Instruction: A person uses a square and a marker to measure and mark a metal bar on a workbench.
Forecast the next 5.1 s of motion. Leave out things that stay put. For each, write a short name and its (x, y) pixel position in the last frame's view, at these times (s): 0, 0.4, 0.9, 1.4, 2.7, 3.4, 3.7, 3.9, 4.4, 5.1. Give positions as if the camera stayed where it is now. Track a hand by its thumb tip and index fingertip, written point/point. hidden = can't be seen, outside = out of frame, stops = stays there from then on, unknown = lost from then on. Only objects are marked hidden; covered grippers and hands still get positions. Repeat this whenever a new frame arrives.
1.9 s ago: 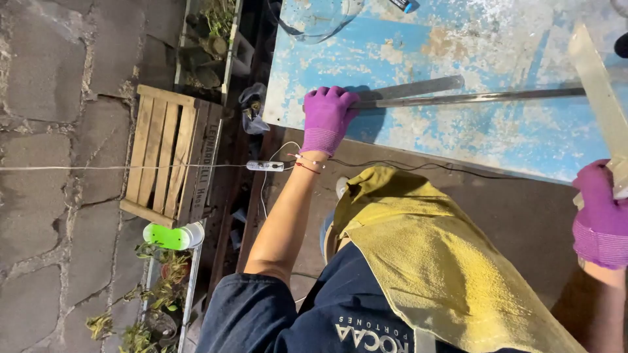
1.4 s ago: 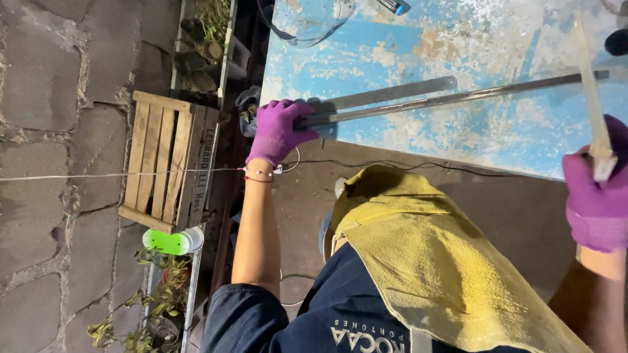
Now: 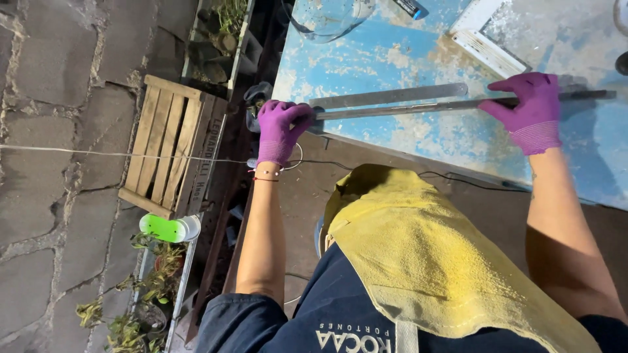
left hand: (314, 121)/(312, 114) (313, 115)/(308, 109) (306, 107)/(308, 104) (282, 98)/(296, 95) (292, 98)/(298, 95) stops
right hand: (481, 102)/(491, 89) (478, 96)/(481, 97) stops

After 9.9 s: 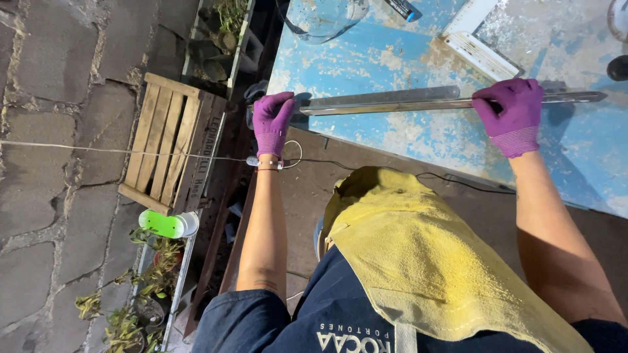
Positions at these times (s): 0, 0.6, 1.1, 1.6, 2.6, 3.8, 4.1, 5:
left hand: (293, 102)/(292, 97) (294, 102)/(293, 97) (293, 102)/(293, 97) (293, 103)/(293, 98) (295, 103)/(294, 99) (295, 103)/(294, 99) (295, 102)/(294, 99) (308, 107)/(303, 100)

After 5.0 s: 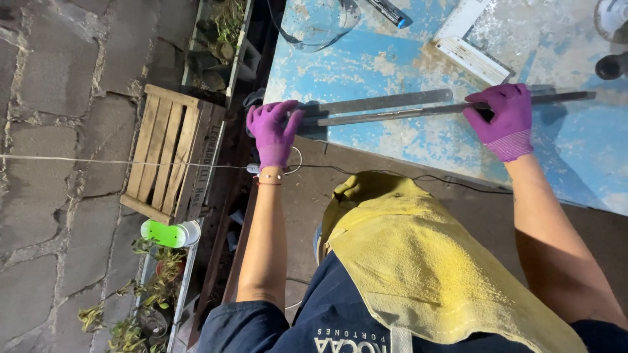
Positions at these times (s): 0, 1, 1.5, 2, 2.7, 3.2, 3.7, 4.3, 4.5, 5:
white try square: (453, 34) (466, 29) (456, 42) (389, 110) (384, 89) (403, 61) (387, 90) (384, 104) (384, 104) (391, 95)
left hand: (304, 113)/(299, 106) (346, 122)/(346, 115) (346, 129)/(344, 121) (342, 131)/(345, 129) (345, 130)/(345, 127) (344, 123)/(344, 119) (345, 126)/(343, 122) stops
right hand: (466, 106)/(467, 101) (471, 69)/(478, 37) (476, 88)/(475, 58) (439, 142)/(424, 124) (425, 123)/(410, 102) (434, 100)/(427, 75) (425, 129)/(416, 104) (423, 147)/(419, 122) (421, 147)/(417, 126) (429, 132)/(416, 112)

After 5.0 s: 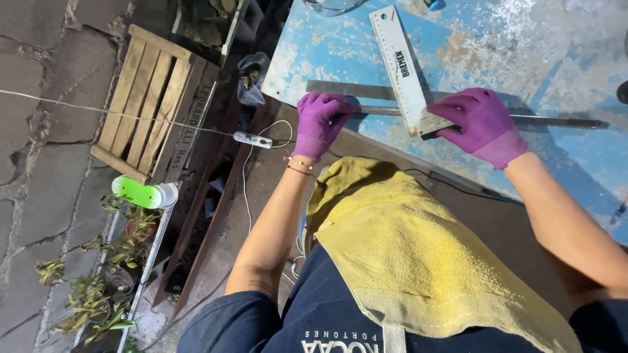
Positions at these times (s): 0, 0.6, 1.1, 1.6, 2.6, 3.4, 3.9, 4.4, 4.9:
white try square: (406, 86) (409, 78) (449, 97) (460, 98) (460, 94) (457, 88) (475, 74) (415, 99) (393, 96)
left hand: (352, 114)/(351, 110) (350, 111)/(352, 113) (349, 113)/(351, 115) (350, 113)/(351, 114) (361, 113)/(362, 107) (388, 113)/(394, 109) (430, 126)/(422, 136) (414, 161)/(416, 168) (390, 171)/(384, 144)
right hand: (437, 131)/(427, 109) (422, 130)/(420, 105) (411, 146)/(422, 121) (413, 140)/(434, 115) (416, 141)/(427, 112) (418, 142)/(421, 110) (424, 146)/(457, 93) (432, 151)/(431, 128) (409, 143)/(411, 128)

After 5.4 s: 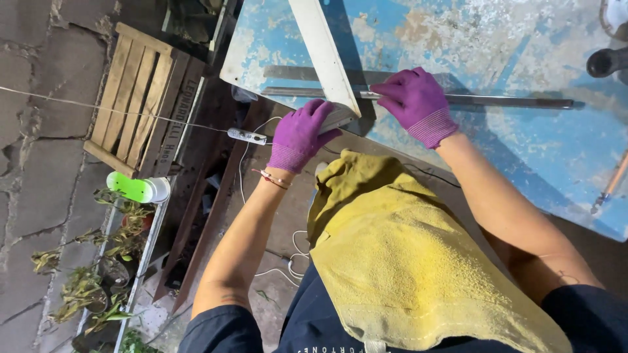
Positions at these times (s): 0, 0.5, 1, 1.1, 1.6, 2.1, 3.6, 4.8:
white try square: (332, 71) (332, 67) (324, 64) (324, 63) (322, 63) (318, 64) (314, 63) (314, 61)
left hand: (338, 132)/(331, 105) (347, 117)/(340, 92) (352, 114)/(352, 89) (350, 114)/(351, 88) (347, 115)/(349, 89) (348, 113)/(350, 88) stops
right hand: (376, 98)/(375, 89) (376, 93)/(373, 87) (375, 92)/(372, 85) (375, 93)/(372, 86) (375, 91)/(372, 86) (374, 93)/(372, 86) (375, 93)/(373, 87) outside

